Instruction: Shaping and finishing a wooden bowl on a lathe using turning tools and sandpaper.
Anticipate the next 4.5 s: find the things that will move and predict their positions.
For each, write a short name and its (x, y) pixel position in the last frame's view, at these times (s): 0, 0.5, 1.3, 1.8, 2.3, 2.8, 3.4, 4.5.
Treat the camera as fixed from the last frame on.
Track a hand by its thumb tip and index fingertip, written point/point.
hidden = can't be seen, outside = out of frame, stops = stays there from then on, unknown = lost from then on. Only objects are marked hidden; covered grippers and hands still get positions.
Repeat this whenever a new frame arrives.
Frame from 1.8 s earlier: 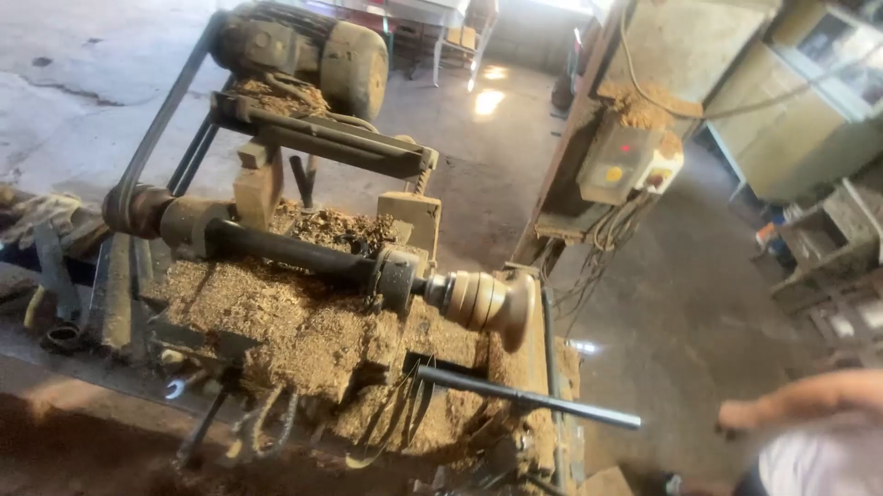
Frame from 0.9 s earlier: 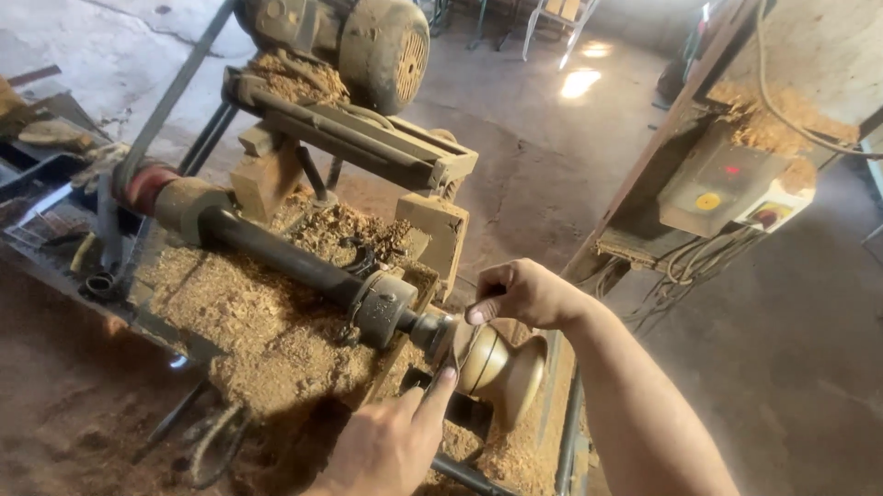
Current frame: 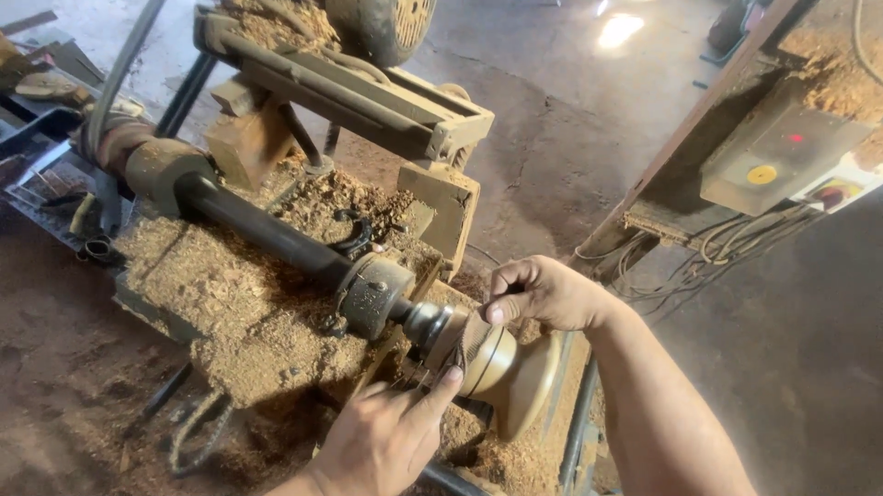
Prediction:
folded brown sandpaper strip: (469, 340) (478, 354) (494, 373) (493, 368) (482, 350) (465, 338) (452, 341) (444, 337)
left hand: (436, 417)/(455, 370) (441, 417)/(468, 381) (469, 445)/(493, 410) (461, 437)/(488, 398) (454, 424)/(470, 380) (434, 413)/(448, 367) (424, 411)/(432, 366) (425, 404)/(432, 359)
right hand: (489, 318)/(500, 319) (498, 328)/(508, 324) (515, 340)/(532, 339) (510, 337)/(509, 332) (495, 321)/(499, 321) (484, 317)/(487, 318) (477, 316)/(476, 315) (466, 311)/(495, 317)

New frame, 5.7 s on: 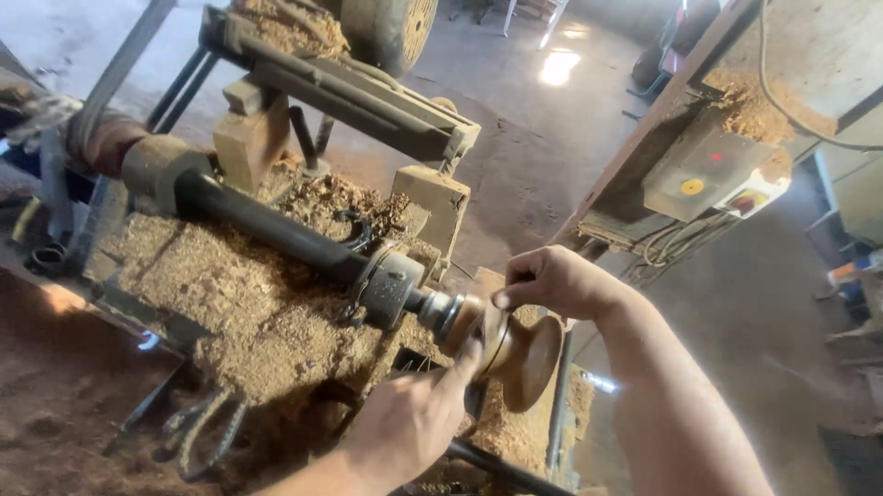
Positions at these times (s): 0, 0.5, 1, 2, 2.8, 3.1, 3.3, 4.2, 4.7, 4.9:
folded brown sandpaper strip: (491, 328) (489, 317) (488, 317) (477, 316) (538, 355) (537, 354) (531, 375) (542, 382) (551, 386) (551, 386)
left hand: (460, 395)/(482, 343) (453, 382)/(490, 339) (449, 385)/(486, 352) (452, 384)/(478, 342) (493, 408)/(528, 361) (470, 413)/(523, 355) (486, 414)/(502, 406) (502, 422)/(536, 382) (505, 427)/(542, 391) (507, 427)/(542, 388)
right hand: (495, 302)/(519, 305) (492, 299)/(516, 294) (503, 301)/(510, 296) (487, 295)/(505, 296) (545, 321)/(569, 322) (558, 337)/(588, 360) (544, 390)/(553, 408) (550, 398)/(539, 413) (549, 394)/(548, 427) (551, 394)/(547, 426)

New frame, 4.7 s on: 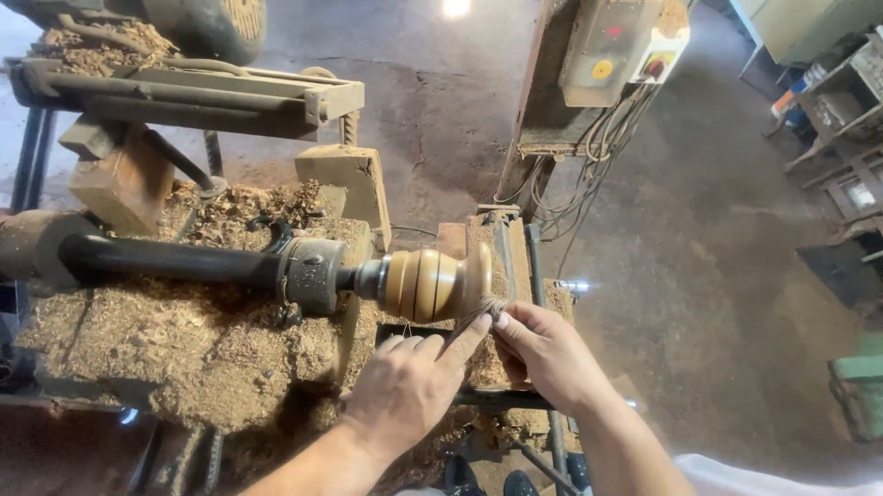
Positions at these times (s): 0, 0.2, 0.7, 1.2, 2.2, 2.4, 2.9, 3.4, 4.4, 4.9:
folded brown sandpaper strip: (493, 307) (492, 307) (488, 317) (460, 320) (447, 324) (448, 336) (410, 354) (420, 343) (436, 325) (481, 384)
left hand: (463, 361)/(483, 315) (463, 360)/(482, 312) (443, 359)/(467, 331) (432, 350)/(450, 359) (429, 357)/(443, 343) (403, 369)/(426, 351) (393, 376)/(390, 415) (440, 354)/(444, 390) (442, 351)/(452, 366) (451, 351)/(446, 364)
right hand: (494, 315)/(502, 345) (496, 315)/(501, 345) (483, 345)/(500, 358) (462, 360)/(468, 343) (447, 368)/(443, 336) (467, 374)/(461, 349) (443, 387)/(441, 369) (463, 405)/(458, 369) (459, 393)/(454, 382) (601, 379)/(642, 337)

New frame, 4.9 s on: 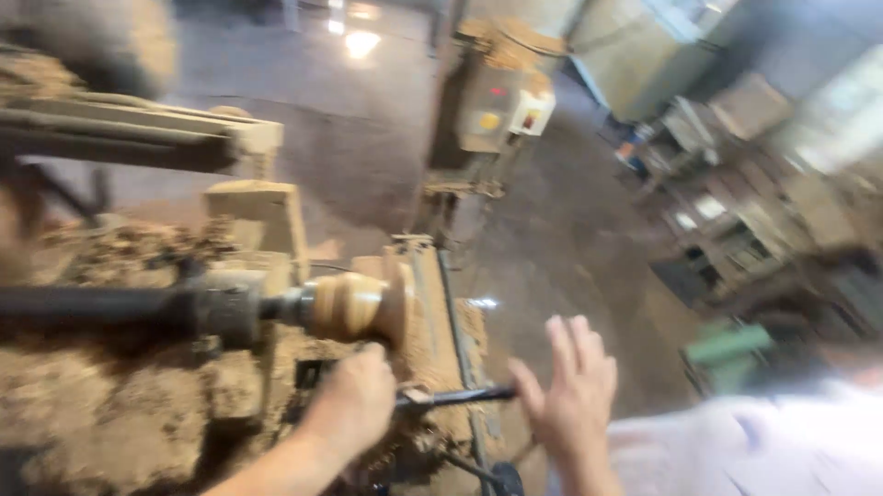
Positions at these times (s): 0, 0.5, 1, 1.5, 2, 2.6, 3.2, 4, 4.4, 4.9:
folded brown sandpaper strip: (411, 395) (384, 375) (355, 354) (364, 347) (401, 392) (382, 299) (381, 299) (374, 304) (342, 297) (323, 301)
left hand: (381, 369)/(377, 383) (379, 378)/(371, 390) (378, 374)/(386, 391) (373, 372)/(383, 386) (380, 408)/(400, 425) (365, 353)/(371, 301) (362, 354)/(381, 330) (350, 357)/(370, 317) (336, 352)/(335, 308) (322, 351)/(317, 304)
right hand: (510, 371)/(536, 331) (368, 450)/(360, 380) (397, 414)/(386, 380) (394, 422)/(388, 367) (399, 408)/(400, 357) (368, 276)/(381, 269) (368, 281)/(377, 272) (369, 289)/(377, 274) (347, 285)/(360, 274) (319, 286)/(335, 273)

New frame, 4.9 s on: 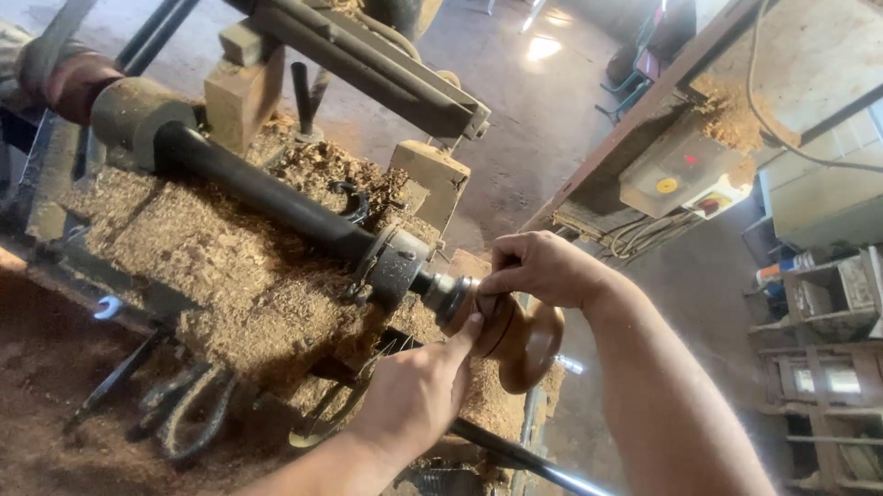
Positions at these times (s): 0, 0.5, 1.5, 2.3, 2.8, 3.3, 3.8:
folded brown sandpaper strip: (484, 307) (484, 310) (492, 308) (483, 305) (499, 314) (535, 334) (528, 340)
left hand: (463, 355)/(483, 310) (453, 352)/(481, 310) (440, 348)/(470, 310) (435, 359)/(473, 317) (454, 360)/(489, 322) (493, 387)/(525, 356) (500, 378)/(524, 365)
right hand: (483, 288)/(506, 285) (484, 293)/(501, 292) (494, 292)/(522, 289) (486, 292)/(510, 287) (500, 297)/(518, 293) (527, 322)/(559, 313) (539, 347)/(556, 362)

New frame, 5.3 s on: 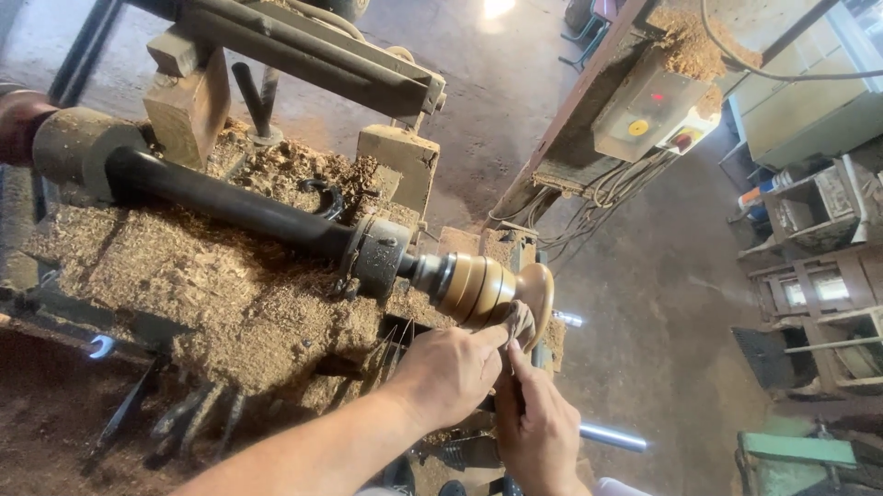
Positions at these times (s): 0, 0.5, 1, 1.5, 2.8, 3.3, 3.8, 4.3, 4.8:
folded brown sandpaper strip: (517, 324) (515, 325) (526, 332) (544, 356) (539, 378) (547, 385) (544, 379) (544, 372) (545, 381)
left hand: (496, 352)/(497, 364) (498, 354)/(498, 371) (504, 364)/(512, 351) (512, 368)/(539, 348) (521, 402)/(534, 384) (543, 407)/(554, 386) (529, 408)/(536, 402) (543, 413)/(551, 408) (553, 417)/(557, 418)
right hand: (504, 382)/(515, 343) (506, 384)/(515, 349) (514, 390)/(524, 355) (525, 391)/(537, 366) (562, 350)/(555, 358) (563, 357)/(544, 351) (556, 340)/(538, 334) (550, 342)/(531, 333) (545, 342)/(528, 337)

